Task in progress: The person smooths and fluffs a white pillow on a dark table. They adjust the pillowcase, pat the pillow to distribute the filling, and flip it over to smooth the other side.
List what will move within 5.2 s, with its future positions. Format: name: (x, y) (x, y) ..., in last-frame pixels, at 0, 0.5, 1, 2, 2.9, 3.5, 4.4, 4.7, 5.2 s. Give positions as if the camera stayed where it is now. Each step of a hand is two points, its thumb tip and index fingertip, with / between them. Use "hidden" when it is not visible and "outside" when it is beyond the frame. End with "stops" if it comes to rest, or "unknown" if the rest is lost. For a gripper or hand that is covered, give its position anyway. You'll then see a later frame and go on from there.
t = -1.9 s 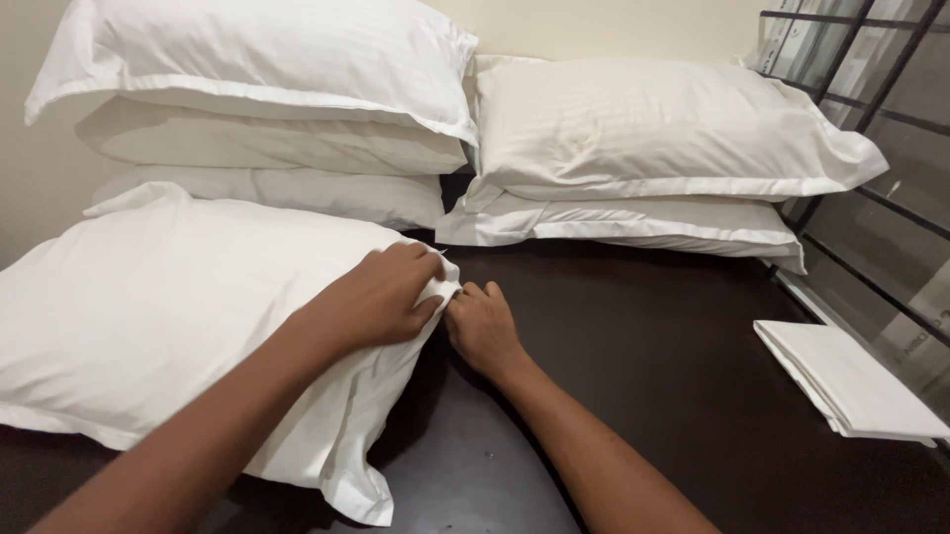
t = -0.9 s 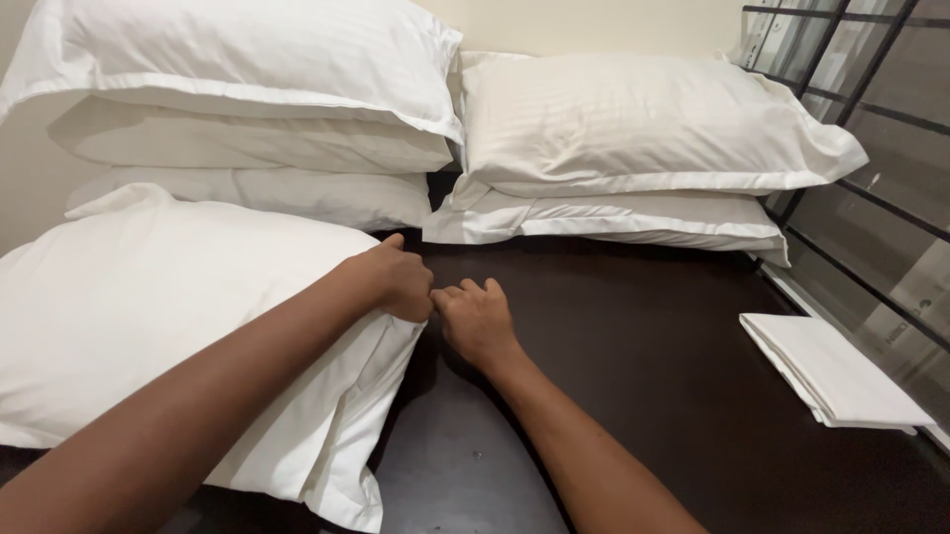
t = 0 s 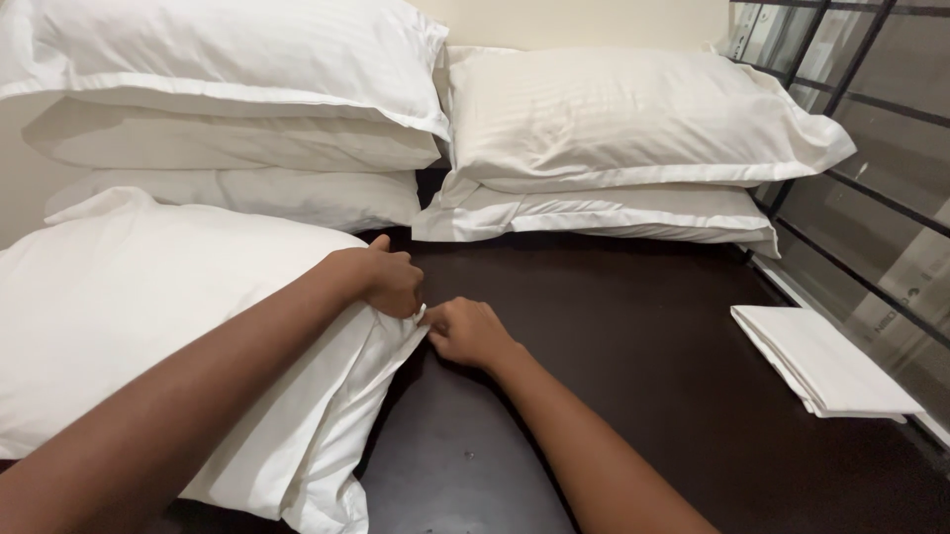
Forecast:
white pillow in a flanged pillowcase: (166, 341) (164, 348) (177, 327) (230, 352) (260, 350) (251, 346) (272, 325) (269, 316) (282, 336)
left hand: (407, 309)/(400, 311) (393, 324)/(391, 317) (405, 309)/(403, 303) (450, 278)/(452, 273) (470, 305)/(473, 300) (459, 283)/(469, 283) (424, 244)/(426, 235) (438, 198)/(431, 199) (403, 217)/(432, 220)
right hand: (435, 334)/(420, 325) (439, 296)/(428, 283) (436, 282)/(431, 275) (452, 322)/(460, 336) (482, 309)/(492, 328) (481, 329)/(492, 340) (480, 376)/(489, 384) (459, 402)/(474, 404) (492, 343)/(494, 365)

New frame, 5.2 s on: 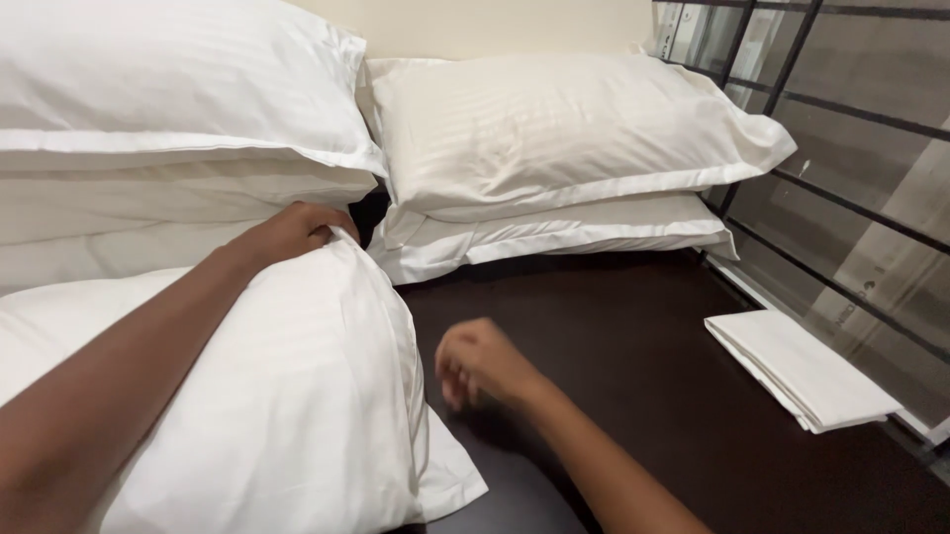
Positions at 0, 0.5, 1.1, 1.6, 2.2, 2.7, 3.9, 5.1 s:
white pillow in a flanged pillowcase: (186, 403) (179, 408) (166, 401) (169, 411) (195, 408) (209, 379) (176, 385) (124, 445)
left hand: (323, 240)/(356, 240) (371, 254)/(396, 250) (366, 359)/(344, 351) (407, 349)/(410, 349) (398, 289)/(410, 273) (383, 232)/(388, 232) (297, 246)/(329, 210) outside
right hand: (438, 377)/(443, 401) (433, 330)/(443, 354) (486, 306)/(495, 324) (455, 284)/(455, 309) (433, 302)/(429, 302) (444, 375)/(466, 386) (411, 454)/(443, 446) (395, 335)/(416, 292)

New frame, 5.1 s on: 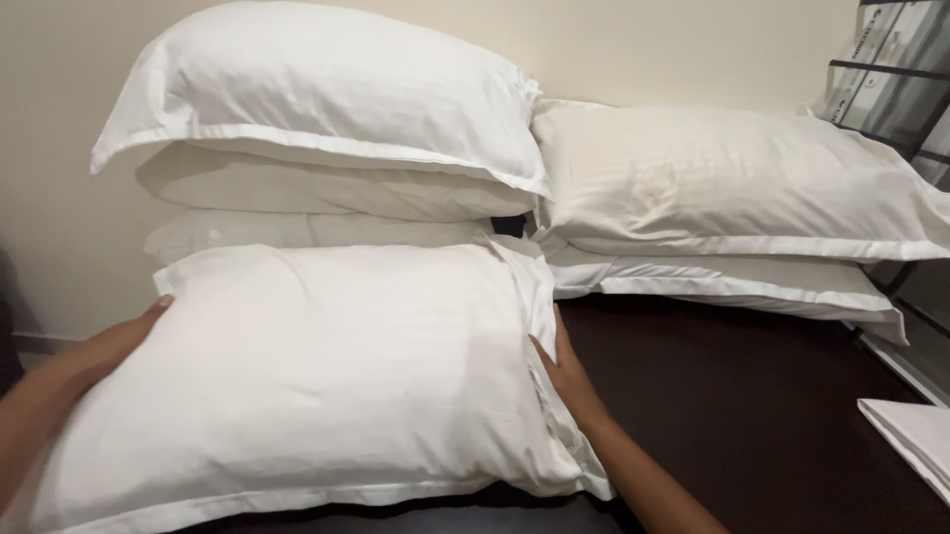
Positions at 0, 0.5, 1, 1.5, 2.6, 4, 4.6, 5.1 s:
white pillow in a flanged pillowcase: (319, 374) (513, 390) (510, 391) (502, 387) (525, 387) (539, 352) (541, 357) (563, 349)
left hand: (177, 306)/(170, 351) (351, 307)/(342, 349) (328, 329)/(314, 360) (316, 321)/(296, 323) (796, 380)/(836, 380) (661, 270)/(688, 258) (640, 260)/(656, 258) (748, 240)/(729, 230)
right hand: (531, 340)/(550, 309) (705, 325)/(722, 338) (648, 316)/(688, 296) (704, 324)/(726, 310) outside/(813, 527) (728, 340)/(739, 313) (713, 353)/(733, 314) (713, 352)/(732, 317)

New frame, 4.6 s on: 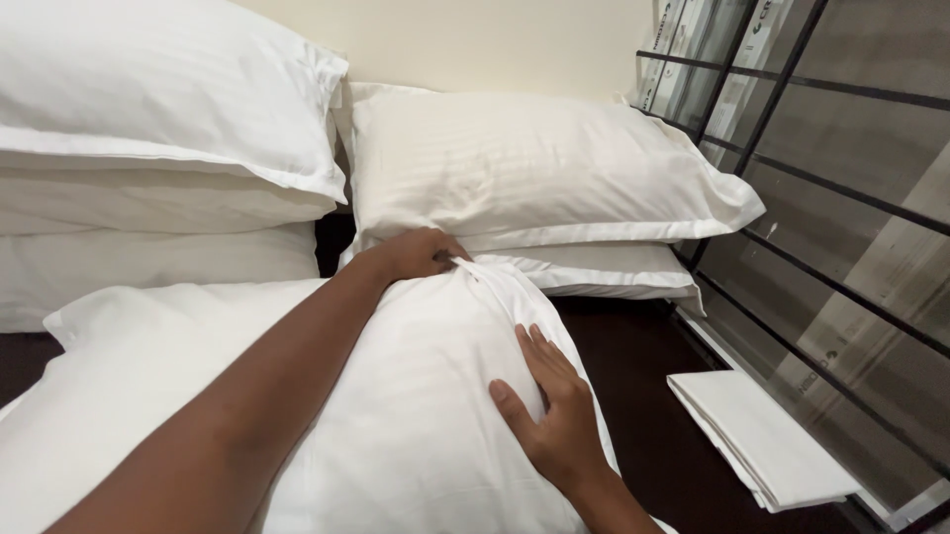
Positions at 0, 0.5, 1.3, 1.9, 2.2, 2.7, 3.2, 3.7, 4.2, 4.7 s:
white pillow in a flanged pillowcase: (319, 412) (317, 414) (321, 414) (324, 411) (324, 415) (305, 433) (310, 442) (288, 454) (288, 460) (289, 432)
left hand: (449, 268)/(467, 263) (528, 247)/(518, 233) (499, 290)/(482, 297) (492, 278)/(481, 290) (490, 266)/(471, 273) (403, 282)/(395, 289) (155, 305)/(136, 309) (461, 412)/(457, 359) outside/(401, 435) outside
right hand: (493, 387)/(520, 332) (495, 384)/(517, 337) (502, 373)/(522, 331) (501, 371)/(542, 309) (495, 375)/(515, 325) (496, 378)/(514, 331) stops

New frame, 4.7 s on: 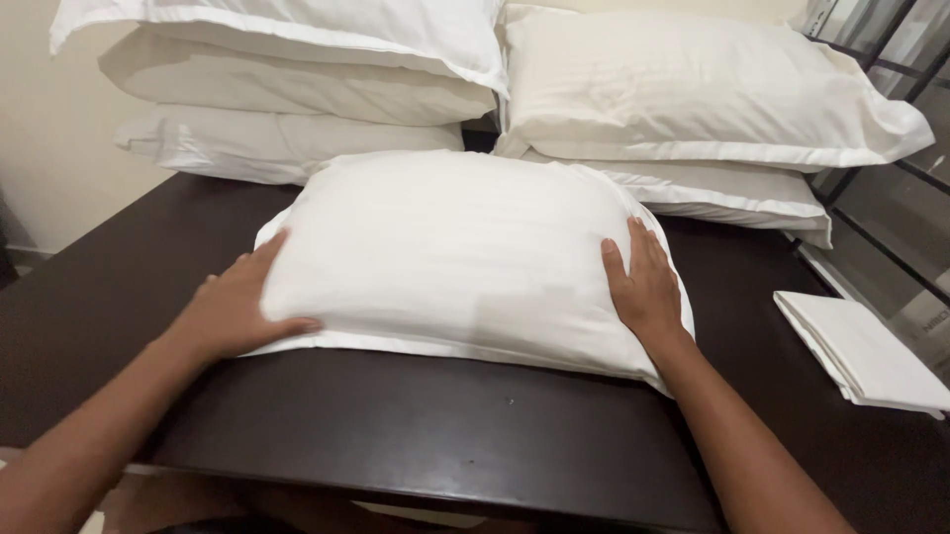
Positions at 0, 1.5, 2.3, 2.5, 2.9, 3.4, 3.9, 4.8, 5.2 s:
white pillow in a flanged pillowcase: (460, 255) (472, 172) (448, 293) (446, 291) (455, 289) (459, 297) (464, 292) (459, 301) (458, 311)
left hand: (313, 328)/(282, 230) (251, 188)/(256, 175) (237, 207)/(221, 232) (228, 214)/(210, 230) (319, 176)/(311, 165) (336, 193)/(297, 165) (480, 189)/(473, 178) (413, 172)/(406, 178) (405, 182)/(388, 181)
right hand: (604, 246)/(633, 221) (688, 199)/(701, 164) (687, 235)/(696, 266) (707, 238)/(691, 288) (766, 300)/(758, 300) (724, 227)/(751, 247) (505, 191)/(533, 182) (516, 195)/(532, 182) (510, 195)/(529, 192)

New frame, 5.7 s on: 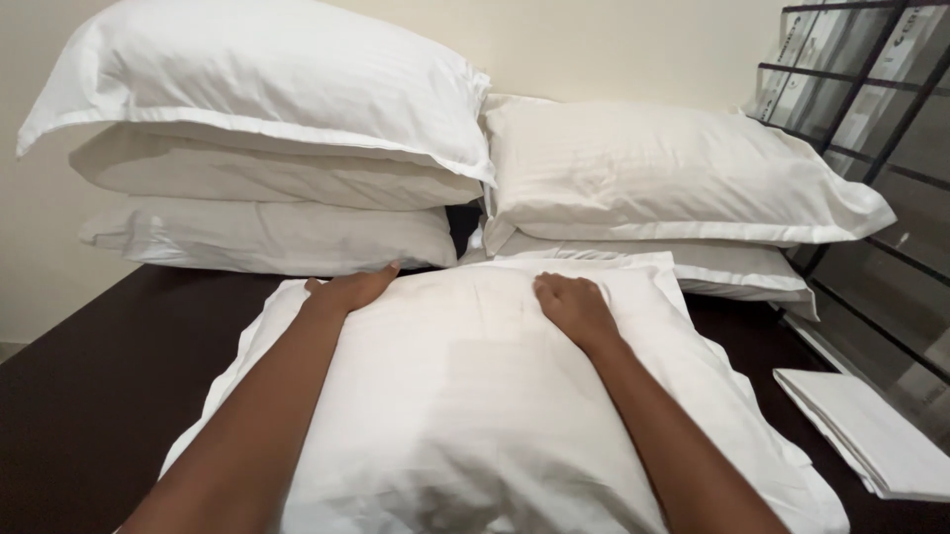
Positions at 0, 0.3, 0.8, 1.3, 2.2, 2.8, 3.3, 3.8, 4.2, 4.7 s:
white pillow in a flanged pillowcase: (475, 400) (477, 406) (479, 403) (475, 403) (472, 417) (471, 412) (483, 382) (481, 381) (481, 383) (492, 375)
left hand: (398, 266)/(376, 273) (395, 259)/(384, 279) (389, 271)/(374, 282) (372, 268)/(344, 280) (298, 367)/(272, 327) (321, 370)/(273, 373) (467, 312)/(447, 258) (425, 308)/(422, 274) (406, 312)/(393, 272) (450, 266)/(429, 224)
right hand: (546, 279)/(543, 276) (530, 296)/(528, 315) (570, 270)/(600, 284) (569, 305)/(612, 317) (661, 436)/(669, 360) (636, 421)/(671, 402) (560, 313)/(585, 260) (537, 342)/(562, 294) (533, 338)/(566, 287) (561, 275)/(600, 233)

